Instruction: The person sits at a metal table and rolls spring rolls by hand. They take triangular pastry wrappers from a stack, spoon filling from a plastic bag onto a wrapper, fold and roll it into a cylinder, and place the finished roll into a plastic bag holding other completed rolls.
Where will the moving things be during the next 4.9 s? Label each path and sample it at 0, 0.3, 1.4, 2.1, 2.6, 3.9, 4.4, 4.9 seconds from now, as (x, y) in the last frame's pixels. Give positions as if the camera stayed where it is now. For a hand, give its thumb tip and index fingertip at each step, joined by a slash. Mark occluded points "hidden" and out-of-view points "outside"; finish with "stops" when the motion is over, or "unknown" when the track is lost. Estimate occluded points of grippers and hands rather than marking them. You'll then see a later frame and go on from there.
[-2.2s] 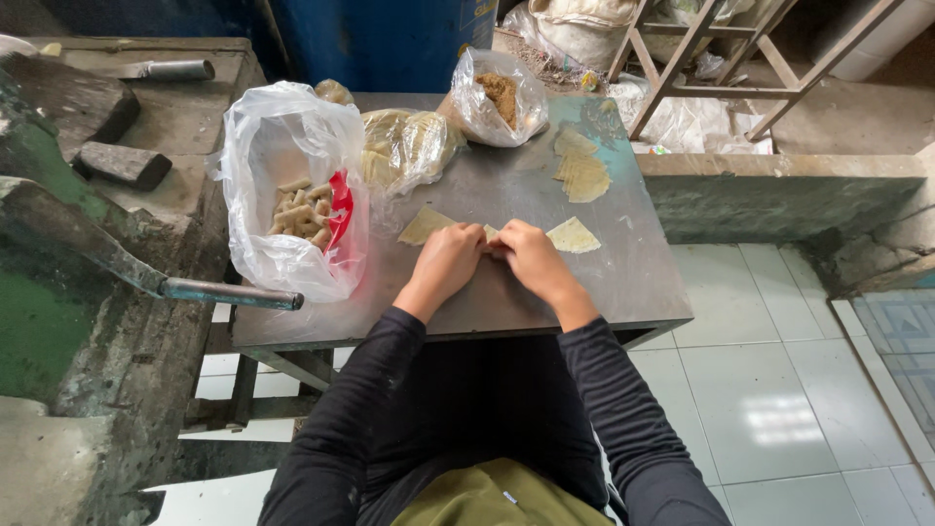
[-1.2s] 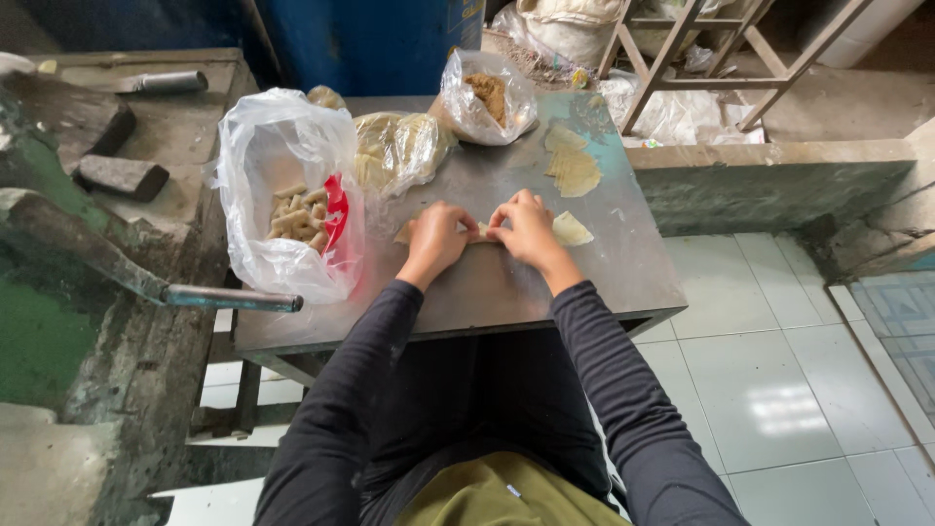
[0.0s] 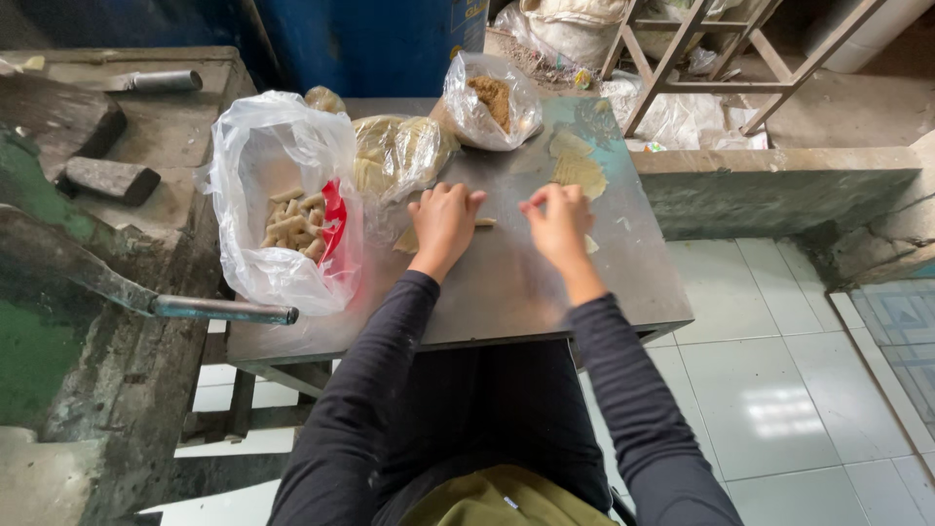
pastry wrapper for a spring roll: (479, 222) (476, 183) hidden hidden hidden hidden hidden hidden
pastry wrapper for a spring roll: (590, 244) (555, 239) (496, 248) stops
small clear plastic spoon: hidden hidden (494, 101) (499, 98) (522, 105) (510, 258) (530, 101) hidden
left hand: (482, 198)/(467, 203) (475, 183)/(465, 187) (489, 255)/(478, 249) (499, 257)/(489, 256) (484, 256)/(479, 243) (471, 241)/(466, 229) (481, 247)/(476, 230) (489, 249)/(482, 230)
right hand: (520, 207)/(533, 201) (562, 243)/(567, 240) (496, 110)/(496, 98) (503, 98)/(503, 90) (533, 85)/(524, 88) (543, 273)/(522, 267) (552, 115)/(547, 102) (525, 247)/(530, 240)

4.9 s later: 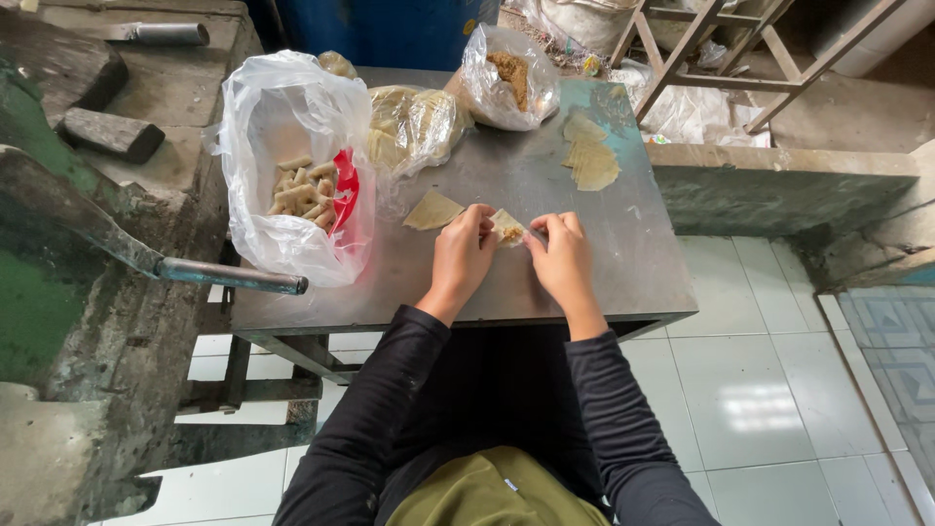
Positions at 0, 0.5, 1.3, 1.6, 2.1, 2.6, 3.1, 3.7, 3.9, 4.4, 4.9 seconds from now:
pastry wrapper for a spring roll: (507, 228) (503, 224) (498, 222) (500, 222) (498, 222) (497, 218) (496, 201) (299, 152) hidden hidden hidden
pastry wrapper for a spring roll: hidden hidden hidden hidden hidden hidden hidden (580, 163) (596, 159) (507, 226) (499, 227)
left hand: (495, 232)/(489, 212) (494, 238)/(493, 236) (501, 222)/(489, 212) (495, 225)/(488, 227) (489, 222)/(489, 221) (492, 219)/(489, 215) (505, 179)/(490, 181) (315, 148)/(296, 160) (374, 152)/(365, 130) (497, 214)/(490, 201) (472, 235)/(486, 203)
right hand: (531, 231)/(536, 225) (512, 236)/(516, 220) (502, 225)/(508, 214) (505, 229)/(509, 222) (504, 224)/(509, 217) (504, 217)/(507, 213) (529, 165)/(539, 164) (578, 167)/(583, 167) (604, 138)/(606, 140) (560, 168)/(554, 162) (599, 159)/(609, 155)

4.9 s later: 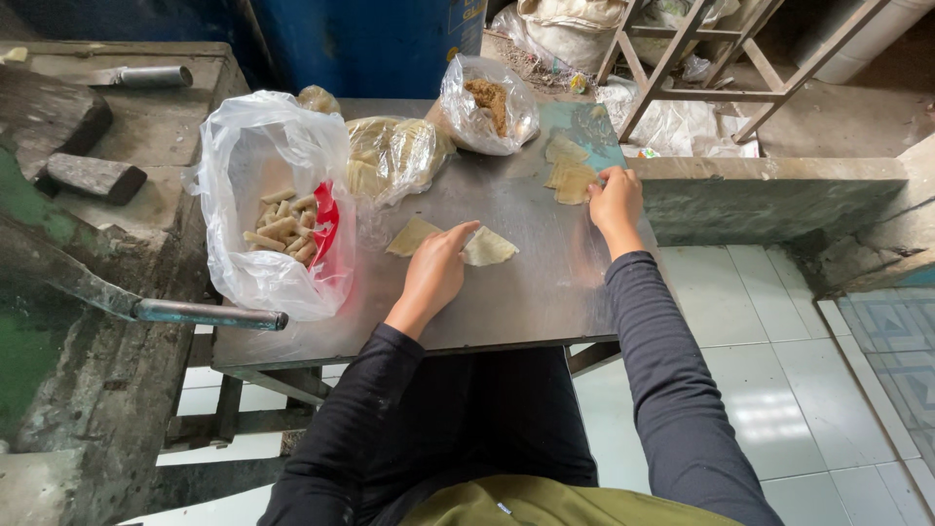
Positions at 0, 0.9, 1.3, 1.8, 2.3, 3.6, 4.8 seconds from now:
pastry wrapper for a spring roll: (573, 183) (574, 183) (541, 196) (543, 249) stops
small clear plastic spoon: hidden hidden hidden hidden (500, 109) (507, 234) hidden
left hand: (461, 257)/(474, 225) (465, 244)/(461, 239) (462, 248)/(456, 234) (462, 244)/(457, 231) (469, 246)/(464, 233) (458, 247)/(451, 226) (460, 249)/(467, 226)
right hand: (586, 177)/(595, 172) (593, 170)/(597, 167) (563, 175)/(564, 171) (550, 157)/(554, 152) (497, 110)/(494, 99) (540, 226)/(530, 227) (519, 111)/(539, 80)

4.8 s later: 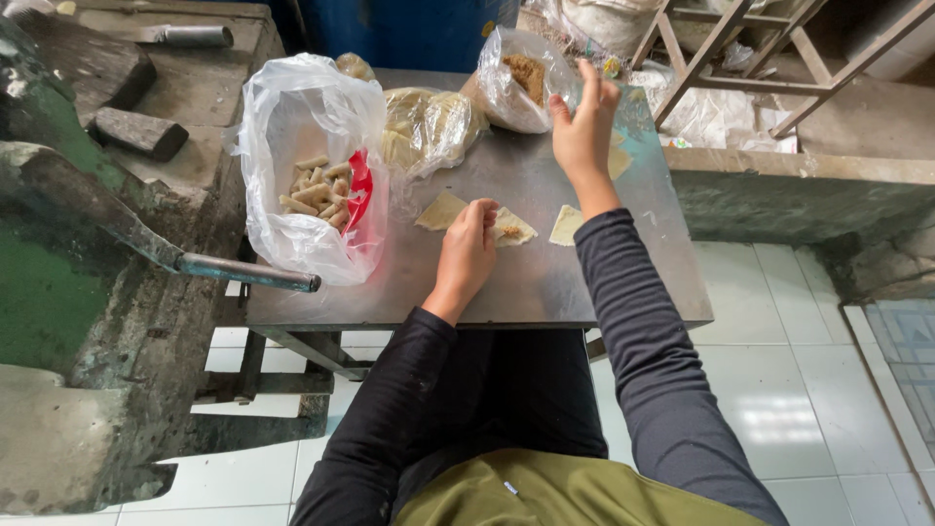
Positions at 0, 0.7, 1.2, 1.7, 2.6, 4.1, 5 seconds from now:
pastry wrapper for a spring roll: (510, 228) (511, 228) (507, 220) (506, 223) (500, 223) (503, 209) (345, 129)
left hand: (484, 228)/(492, 206) (493, 231)/(500, 200) (495, 231)/(500, 199) (489, 223)/(491, 220) (497, 215)/(490, 211) (492, 197)/(485, 191) (347, 132)/(331, 142)
right hand: (554, 91)/(577, 59) (528, 227)/(534, 223) (516, 235)/(511, 226) (509, 242)/(504, 230) (499, 223)/(505, 211) (505, 198)/(511, 195) (557, 232)/(563, 229)

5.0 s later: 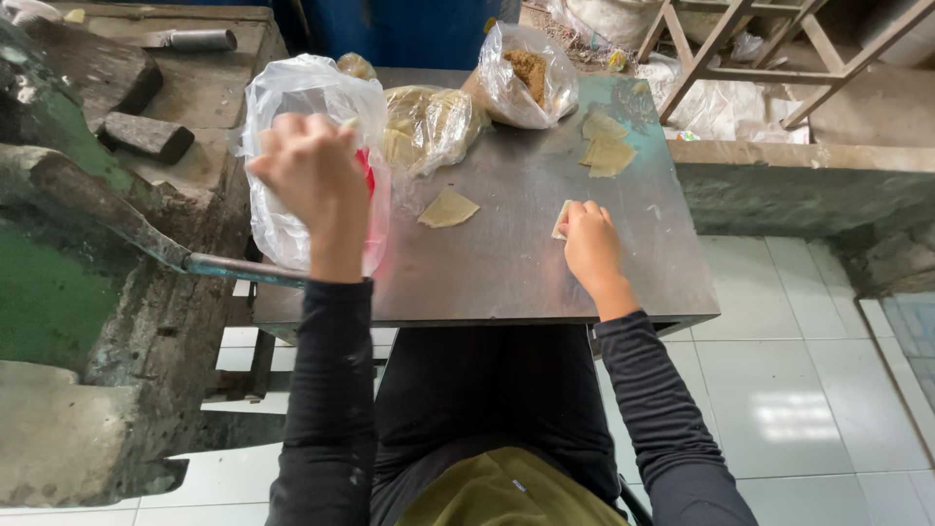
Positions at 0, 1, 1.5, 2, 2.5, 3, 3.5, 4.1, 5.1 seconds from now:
pastry wrapper for a spring roll: (562, 222) (562, 235) (558, 239) stops
small clear plastic spoon: hidden (550, 109) (537, 104) (544, 82) (573, 106) (575, 232) (570, 241) (531, 90) (531, 90)
left hand: (350, 131)/(335, 142) (537, 227)/(538, 219) (539, 242)/(535, 226) (535, 242)/(531, 232) (529, 239)/(526, 229) (527, 239)/(525, 230) (529, 237)/(528, 226) (533, 230)/(537, 226) (543, 247)/(537, 245)
right hand: (562, 228)/(568, 225) (551, 114)/(557, 110) (554, 117)/(555, 107) (556, 71)/(549, 76) (620, 109)/(608, 107) (611, 240)/(599, 235) (603, 268)/(588, 260) (564, 116)/(598, 83) (569, 249)/(576, 246)

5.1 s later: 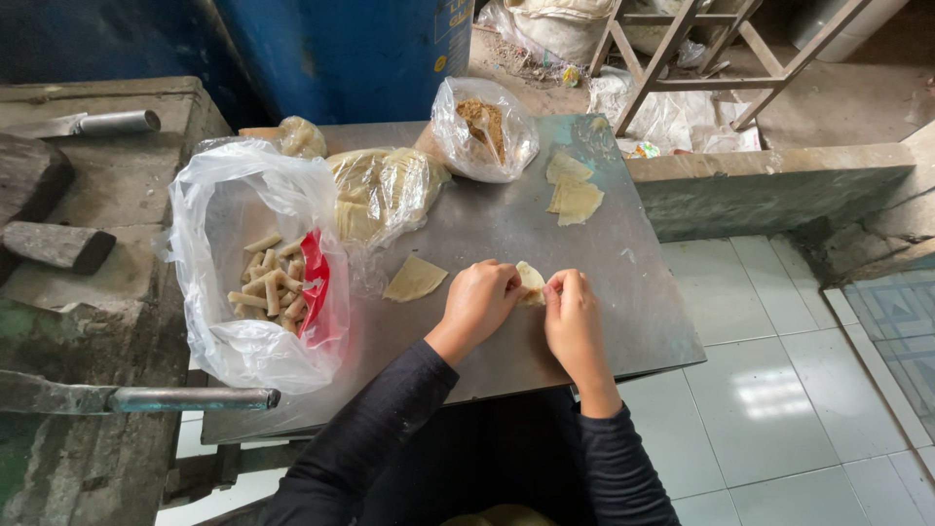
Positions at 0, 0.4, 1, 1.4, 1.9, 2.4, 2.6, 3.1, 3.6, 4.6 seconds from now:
pastry wrapper for a spring roll: (530, 285) (522, 283) (521, 270) (524, 270) (524, 269) (521, 251) (518, 250) (418, 204) hidden hidden
pastry wrapper for a spring roll: hidden hidden hidden hidden hidden hidden hidden (557, 196) (573, 184) (515, 250)
pastry wrapper for a spring roll: hidden hidden hidden hidden hidden hidden hidden hidden (558, 198) (602, 207)
left hand: (519, 290)/(512, 287) (516, 304)/(512, 285) (522, 280)/(511, 271) (519, 278)/(510, 278) (514, 279)/(512, 274) (507, 231)/(503, 218) (519, 224)/(513, 220) (415, 217)/(403, 222) (511, 206)/(506, 210) (505, 240)/(502, 227)
right hand: (545, 288)/(552, 285) (530, 300)/(530, 289) (533, 275)/(534, 266) (531, 280)/(538, 276) (531, 280)/(536, 273) (528, 234)/(538, 223) (545, 203)/(556, 199) (561, 210)/(565, 206) (580, 169)/(581, 173) (601, 188)/(603, 188)

